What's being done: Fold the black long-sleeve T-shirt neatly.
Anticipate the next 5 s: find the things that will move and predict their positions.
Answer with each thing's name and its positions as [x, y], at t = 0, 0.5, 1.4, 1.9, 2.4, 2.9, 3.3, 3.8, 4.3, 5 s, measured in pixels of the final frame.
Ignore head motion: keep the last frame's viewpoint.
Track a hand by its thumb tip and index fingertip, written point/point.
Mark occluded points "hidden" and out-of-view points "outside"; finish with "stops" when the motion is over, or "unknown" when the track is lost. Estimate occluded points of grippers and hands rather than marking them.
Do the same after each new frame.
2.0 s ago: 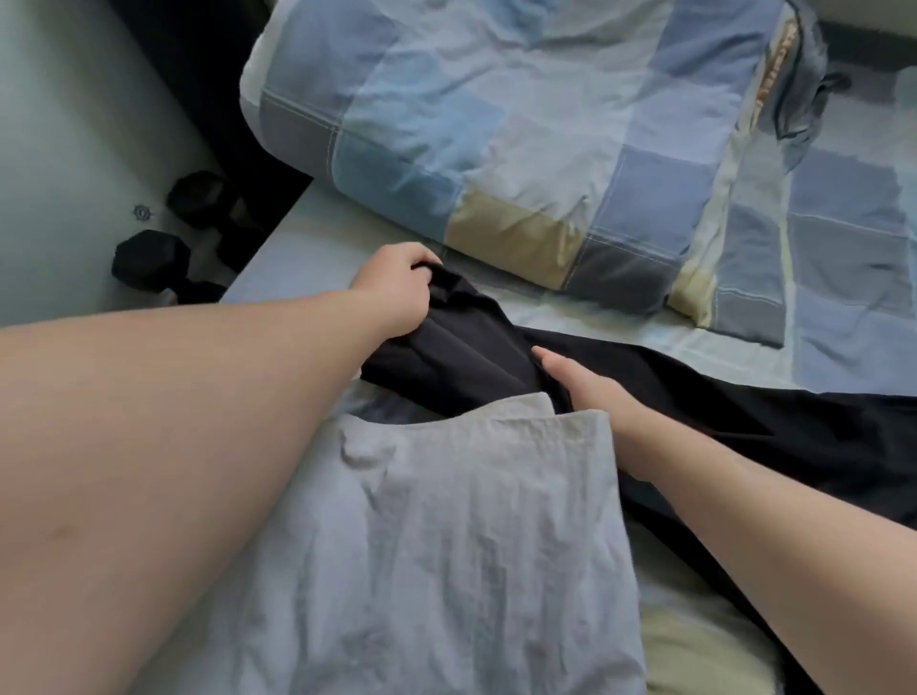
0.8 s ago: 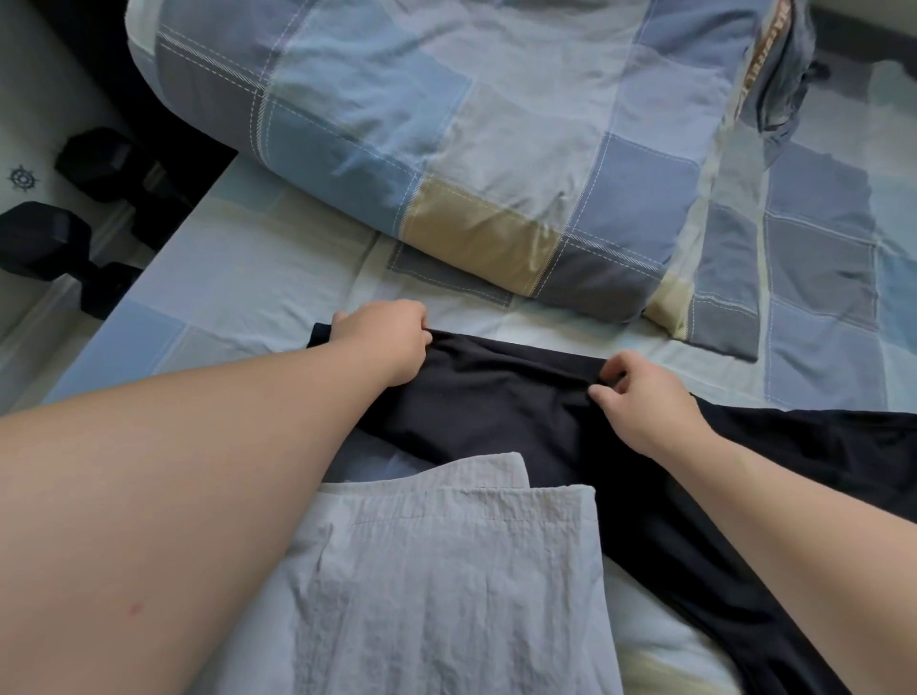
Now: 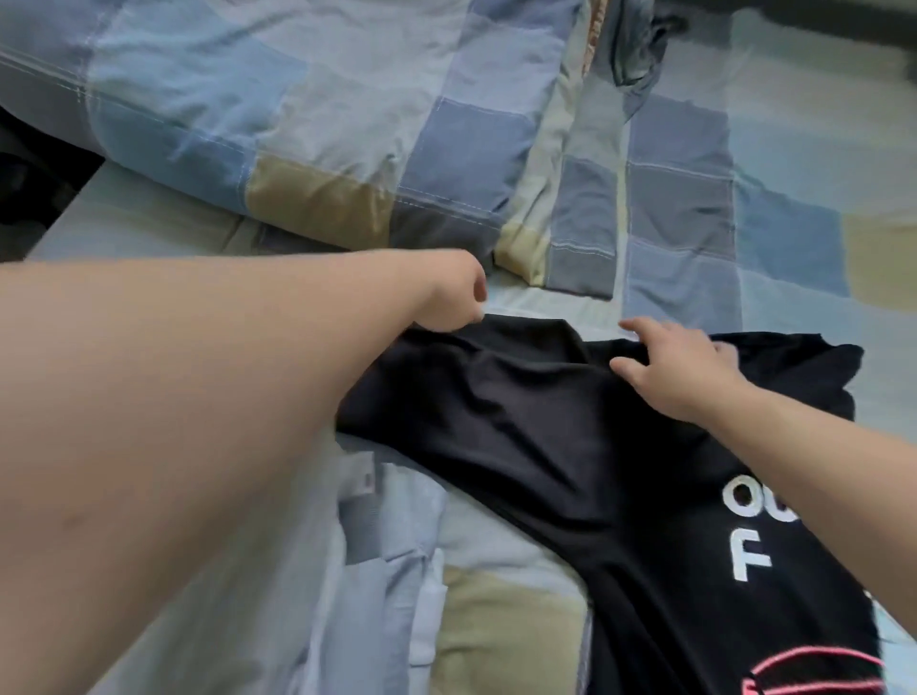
black long-sleeve T-shirt with white and pink print: [645, 502] [641, 511] [629, 526] [622, 531] [633, 515] [620, 546] [620, 546] [620, 546] [659, 594] outside
left hand: [480, 306]/[481, 296] [530, 368]/[524, 357] [653, 405]/[654, 356] [720, 390]/[710, 355] [692, 325]/[691, 331] [713, 373]/[704, 333] [705, 372]/[702, 333] [756, 579]/[738, 506] outside outside
right hand: [612, 356]/[620, 325] [664, 379]/[675, 377] [746, 421]/[747, 373] [800, 379]/[800, 357] [853, 340]/[853, 327] [772, 392]/[767, 341] [764, 396]/[769, 346] [801, 649]/[801, 572] outside outside

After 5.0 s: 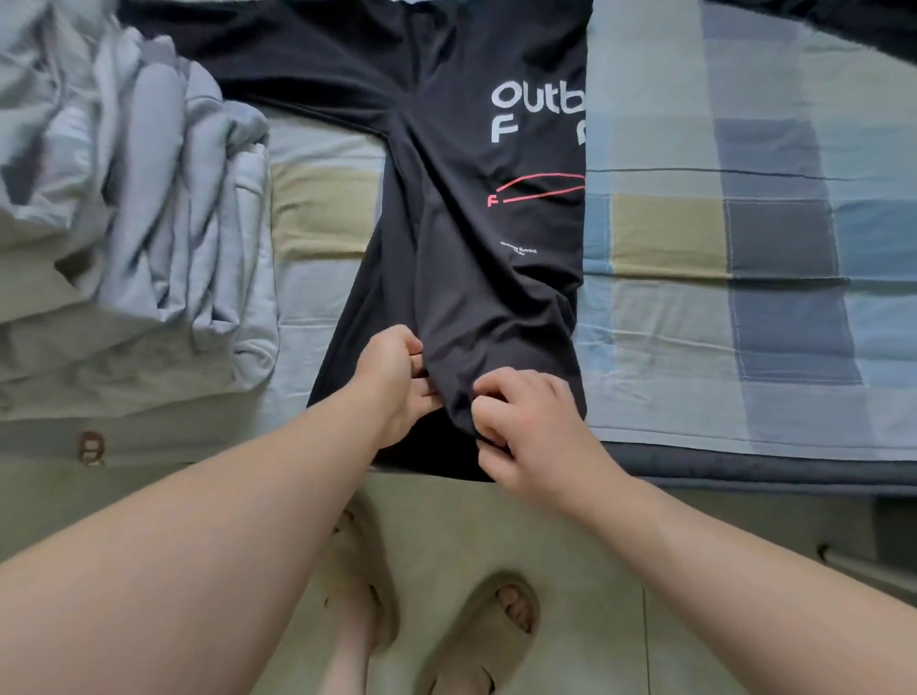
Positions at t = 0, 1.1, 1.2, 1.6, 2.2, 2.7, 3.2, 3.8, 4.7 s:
black long-sleeve T-shirt with white and pink print: [466, 215] [460, 222] [457, 219] [460, 225] [512, 240] [502, 228] [486, 202] [458, 138] [323, 53]
left hand: [429, 351]/[441, 349] [342, 374]/[332, 384] [339, 381]/[333, 393] [339, 382]/[332, 393] [471, 424]/[436, 431] [441, 411]/[418, 416] [476, 233]/[481, 189] [330, 93]/[344, 75] [119, 45]/[122, 27]
right hand: [488, 451]/[498, 439] [459, 392]/[505, 398] [470, 397]/[499, 398] [506, 383]/[525, 381] [631, 401]/[635, 415] [646, 365]/[659, 350] [508, 252]/[509, 202] [399, 94]/[437, 70] [238, 50]/[236, 41]

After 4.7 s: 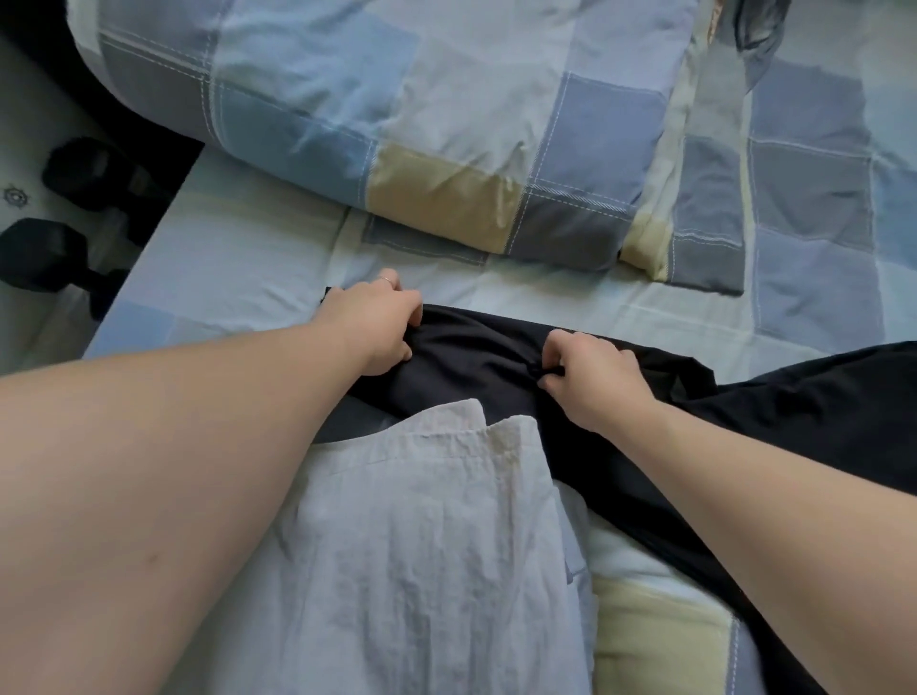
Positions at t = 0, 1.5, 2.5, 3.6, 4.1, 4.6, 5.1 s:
black long-sleeve T-shirt with white and pink print: [702, 459] [741, 524] outside [814, 620] stops
left hand: [406, 346]/[411, 317] [458, 188]/[426, 188] outside [904, 555]/[877, 482] [891, 547]/[870, 472] outside outside
right hand: [547, 373]/[549, 365] [616, 292]/[599, 269] outside outside outside outside outside

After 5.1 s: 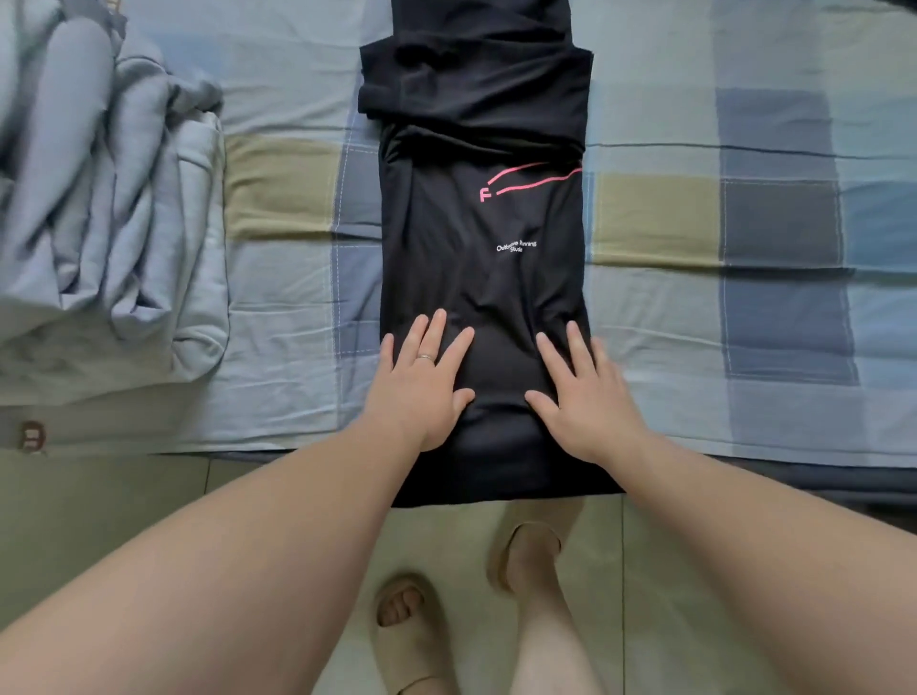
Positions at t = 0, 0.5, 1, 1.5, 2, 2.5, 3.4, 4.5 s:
black long-sleeve T-shirt with white and pink print: [484, 215] [487, 236] [504, 289] [523, 400] [498, 241] [482, 226] [497, 191] outside
left hand: [470, 382]/[465, 321] [428, 438]/[394, 420] [420, 559]/[414, 573] outside [345, 80]/[367, 93] [391, 59]/[381, 103] [400, 31]/[388, 64] outside
right hand: [528, 387]/[544, 330] [565, 434]/[589, 424] [642, 538]/[647, 547] outside [692, 53]/[684, 72] [581, 81]/[599, 103] [595, 38]/[586, 76] outside

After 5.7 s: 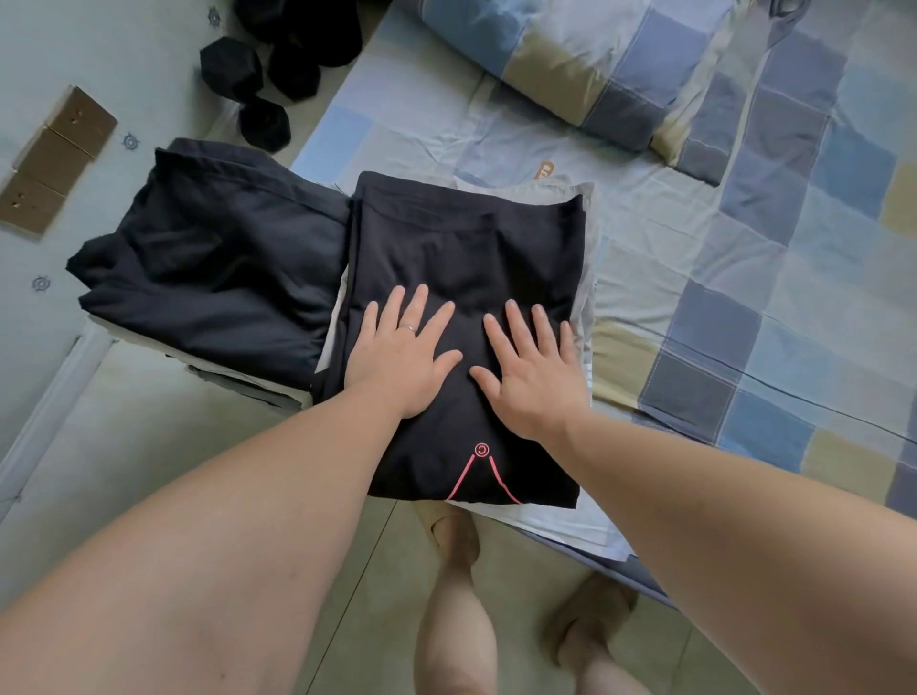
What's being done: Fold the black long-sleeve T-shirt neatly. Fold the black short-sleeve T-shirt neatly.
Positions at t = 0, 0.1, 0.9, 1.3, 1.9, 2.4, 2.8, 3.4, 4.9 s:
left hand: [455, 348]/[445, 297] [456, 348]/[444, 299] outside outside outside outside outside outside unknown
right hand: [476, 362]/[492, 312] [476, 362]/[489, 313] outside outside outside outside outside outside unknown

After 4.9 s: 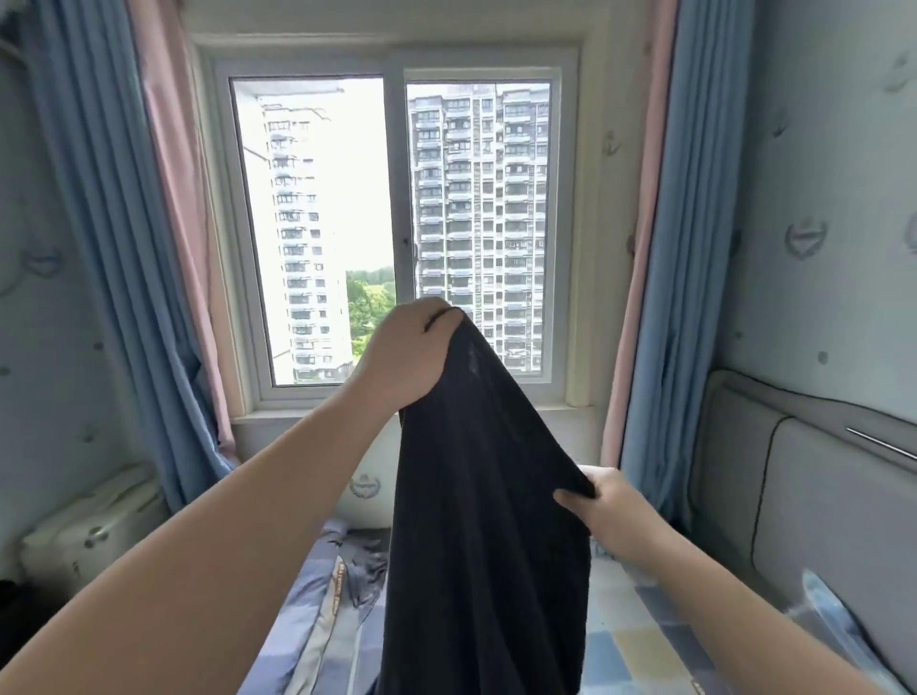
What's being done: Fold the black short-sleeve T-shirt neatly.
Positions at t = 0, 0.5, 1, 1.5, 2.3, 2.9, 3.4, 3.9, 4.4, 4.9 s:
black short-sleeve T-shirt with white graphic: [487, 537] [501, 620] [484, 618] [517, 612] [559, 621] [449, 620] [519, 669] [570, 639] [495, 676] outside
left hand: [450, 306]/[459, 337] [458, 484]/[465, 481] [441, 398]/[456, 411] [518, 503]/[519, 482] [513, 494]/[501, 508] [483, 418]/[483, 436] [474, 501]/[464, 515] [572, 592]/[529, 554] [489, 508]/[500, 513] [419, 537]/[419, 533]
right hand: [554, 492]/[536, 486] [464, 406]/[453, 414] [537, 596]/[521, 578] [510, 436]/[521, 466] [548, 408]/[542, 415] [461, 564]/[478, 533] [534, 533]/[522, 558] [586, 468]/[566, 481] [513, 626]/[536, 582] [557, 591]/[564, 626]

